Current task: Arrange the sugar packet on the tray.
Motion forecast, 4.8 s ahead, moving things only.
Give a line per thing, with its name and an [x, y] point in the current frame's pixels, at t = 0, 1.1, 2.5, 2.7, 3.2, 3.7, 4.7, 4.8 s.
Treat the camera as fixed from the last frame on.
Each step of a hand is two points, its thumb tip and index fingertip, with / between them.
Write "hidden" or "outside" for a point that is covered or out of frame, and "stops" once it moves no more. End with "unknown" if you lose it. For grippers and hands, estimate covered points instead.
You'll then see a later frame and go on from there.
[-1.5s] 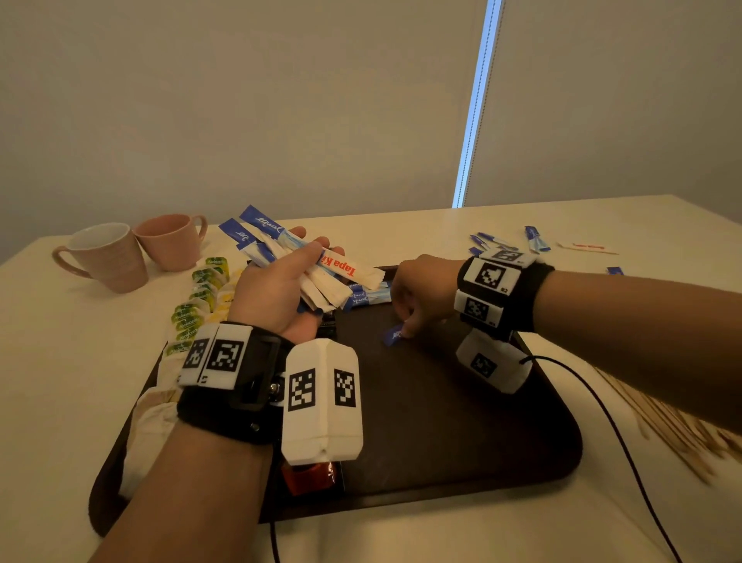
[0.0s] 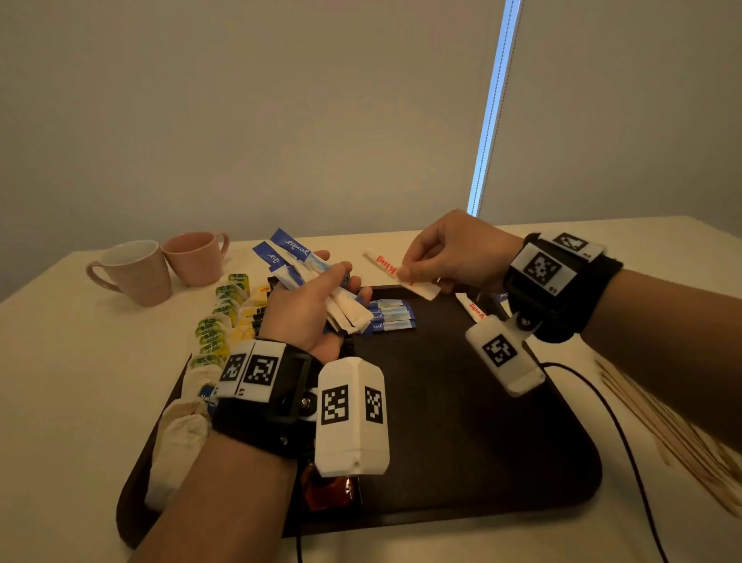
bunch of blue and white sugar packets: [319, 284] [321, 285] [354, 305] [332, 296] [338, 298] [358, 304] [346, 301] [347, 301]
white sugar packet with red lettering: [401, 275] [479, 315] hidden hidden hidden hidden [482, 315] [482, 315]
blue sugar packet: [298, 252] [316, 249] [403, 239] [422, 284] [423, 299] stops
blue sugar packet: hidden hidden hidden hidden hidden [388, 309] [439, 325] [437, 326]
blue sugar packet: [276, 261] [280, 258] [319, 262] [290, 256] [298, 257] [325, 257] [312, 259] [311, 259]
left hand: [347, 265]/[334, 251] [349, 262]/[339, 249] [380, 281]/[376, 262] [355, 271]/[351, 254] [360, 272]/[356, 254] [380, 282]/[377, 261] [369, 283]/[362, 259] [369, 282]/[362, 260]
right hand: [396, 275]/[401, 275] [469, 302]/[460, 282] [399, 239]/[398, 239] [415, 282]/[411, 280] [408, 285]/[412, 279] [364, 269]/[362, 274] [448, 329]/[441, 316] [446, 328]/[444, 319]

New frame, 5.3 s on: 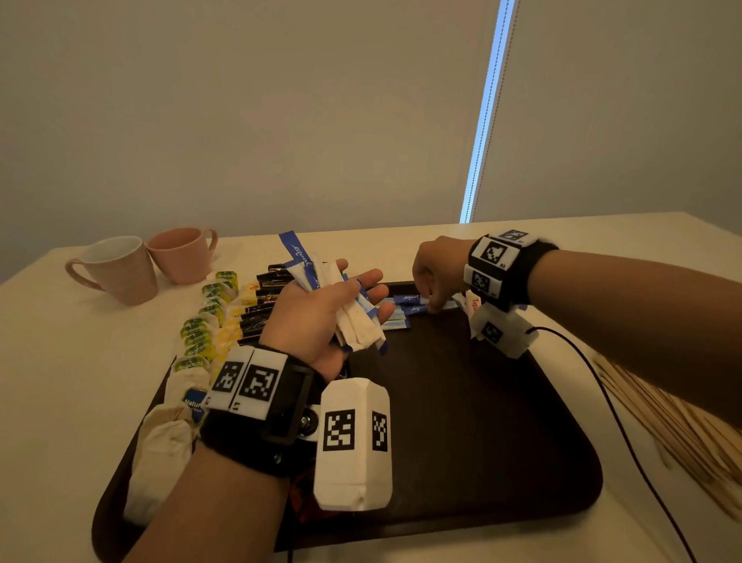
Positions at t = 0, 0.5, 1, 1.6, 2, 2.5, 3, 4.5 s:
bunch of blue and white sugar packets: [340, 302] [357, 306] [348, 307] [353, 309] [350, 307] [332, 290] [329, 281] [342, 305]
blue sugar packet: [299, 255] [323, 256] [407, 226] [432, 323] [431, 312] [437, 309] stops
blue sugar packet: hidden hidden hidden hidden hidden [360, 283] [368, 274] [390, 277]
left hand: [360, 280]/[353, 255] [383, 287]/[377, 262] [371, 289]/[373, 266] [372, 287]/[372, 264] [369, 284]/[369, 261] [349, 261]/[348, 239] [341, 253]/[338, 225] [374, 278]/[376, 276]
right hand: [426, 307]/[426, 294] [355, 244]/[358, 255] [396, 209]/[401, 218] [433, 333]/[440, 321] [434, 317]/[436, 306] [378, 279]/[396, 298] [377, 295]/[379, 299] [391, 280]/[389, 285]

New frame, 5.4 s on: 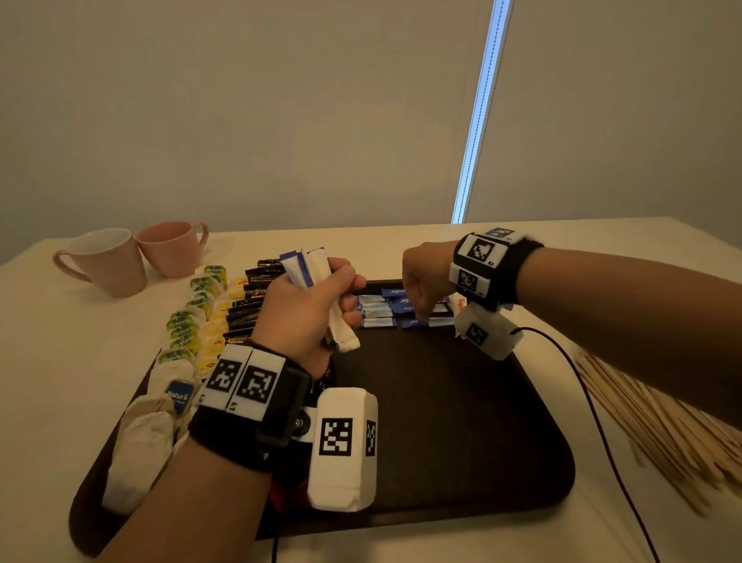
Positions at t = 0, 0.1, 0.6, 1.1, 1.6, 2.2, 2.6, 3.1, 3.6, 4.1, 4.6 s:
bunch of blue and white sugar packets: [321, 295] [321, 296] [322, 298] [321, 297] [318, 295] [347, 311] [344, 307] [314, 290] [316, 292] [336, 302] [335, 303]
blue sugar packet: hidden hidden hidden hidden hidden [372, 286] [361, 265] [394, 325] [379, 332] hidden hidden
white sugar packet with red lettering: hidden hidden hidden hidden hidden hidden hidden hidden [333, 301] [354, 304] [356, 278]
left hand: [352, 267]/[352, 264] [352, 269]/[352, 266] [352, 270]/[353, 267] [350, 268]/[350, 265] [348, 263]/[348, 263] [375, 283]/[380, 271] [367, 274]/[373, 270] [330, 251]/[334, 252] [333, 252]/[338, 254] [362, 267]/[372, 259] [362, 267]/[375, 267]
right hand: [416, 319]/[421, 307] [417, 324]/[425, 310] [418, 321]/[420, 305] [372, 327]/[378, 311] [357, 306]/[374, 304] [372, 252]/[371, 264] [357, 250]/[357, 257] [371, 318]/[371, 314] [362, 337]/[356, 309] [336, 254]/[336, 266] [352, 248]/[355, 251]

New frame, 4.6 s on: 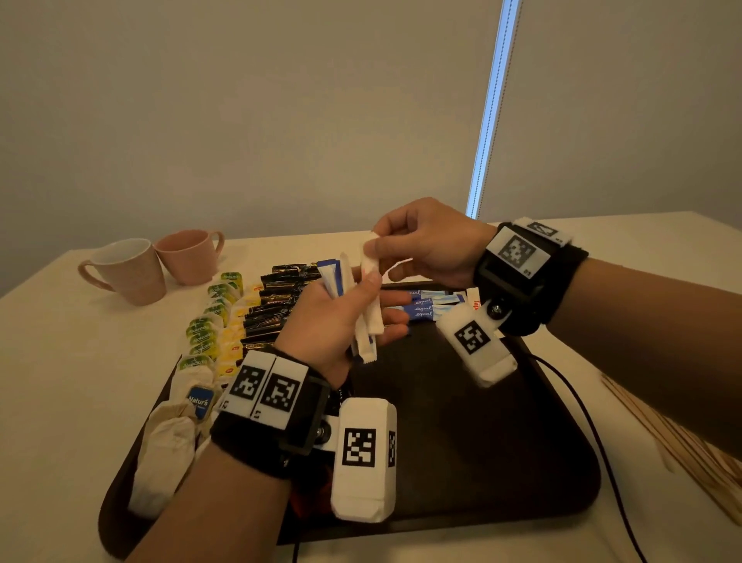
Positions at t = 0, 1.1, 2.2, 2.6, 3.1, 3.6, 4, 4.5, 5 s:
bunch of blue and white sugar packets: [350, 308] [347, 304] [362, 317] [359, 316] [356, 314] stops
white sugar packet with red lettering: [371, 282] [441, 321] hidden hidden hidden [471, 318] stops
white sugar packet with red lettering: hidden hidden [377, 316] [372, 273] [390, 268] [426, 339] [439, 387] [487, 319] [474, 322]
left hand: [376, 271]/[389, 271] [371, 267]/[378, 264] [398, 286]/[402, 282] [393, 276]/[399, 285] [384, 269]/[394, 280] [385, 274]/[397, 280] [380, 273]/[390, 278] [380, 271]/[391, 277] [388, 274]/[396, 280]
right hand: [367, 252]/[369, 255] [442, 297]/[430, 297] [355, 262]/[351, 266] [365, 229]/[371, 244] [389, 242]/[377, 238] [426, 318]/[413, 314] [433, 376]/[425, 374] [473, 299]/[482, 301] [442, 276]/[462, 288]

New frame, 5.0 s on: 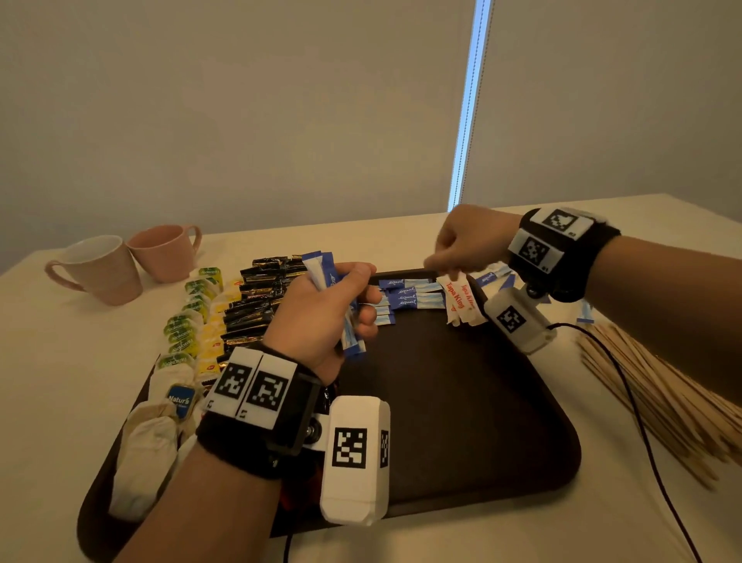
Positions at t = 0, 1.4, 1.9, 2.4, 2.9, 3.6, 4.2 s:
blue sugar packet: hidden [377, 229] [422, 323] [419, 329] [417, 319] stops
blue sugar packet: hidden [359, 222] [413, 318] hidden hidden [374, 319] [374, 319]
blue sugar packet: hidden [350, 232] [322, 235] stops
left hand: [368, 263]/[377, 269] [364, 249]/[390, 270] [340, 247]/[369, 263] stops
right hand: [424, 264]/[444, 275] [370, 233]/[356, 236] [411, 328]/[404, 316] [419, 330]/[423, 321] [414, 319]/[410, 311] [418, 316]/[419, 309] [416, 321]/[417, 314]

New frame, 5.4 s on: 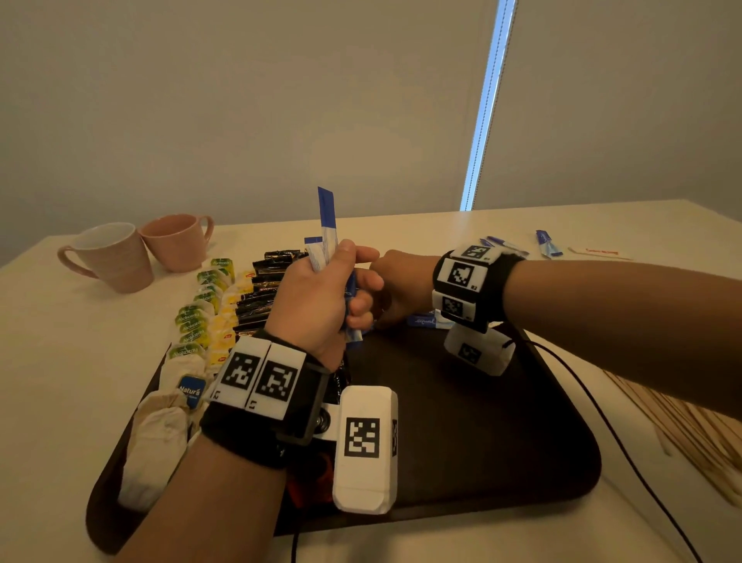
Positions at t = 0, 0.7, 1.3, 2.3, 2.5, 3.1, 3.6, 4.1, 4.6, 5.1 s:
bunch of blue and white sugar packets: [333, 288] [360, 302] [326, 286] [322, 279] [315, 277] [321, 268] [333, 267] [319, 277] [310, 282] [316, 279]
blue sugar packet: [327, 224] [380, 231] [397, 250] [395, 301] [387, 284] [380, 334] [375, 322] stops
blue sugar packet: hidden hidden hidden hidden hidden hidden hidden [345, 288] [380, 269] [416, 331]
left hand: [349, 238]/[374, 254] [388, 258]/[410, 275] [364, 257]/[374, 261] [370, 261]/[367, 270] [360, 255]/[358, 264] [364, 247]/[359, 254] [357, 242]/[365, 251] [324, 240]/[346, 222] stops
right hand: [371, 321]/[372, 309] [384, 231]/[386, 244] [415, 262]/[396, 240] [385, 304]/[379, 292] [388, 285]/[387, 275] [375, 334]/[376, 328] [360, 319]/[364, 308] [368, 285]/[374, 309] [410, 293]/[414, 302] [418, 324]/[430, 315]

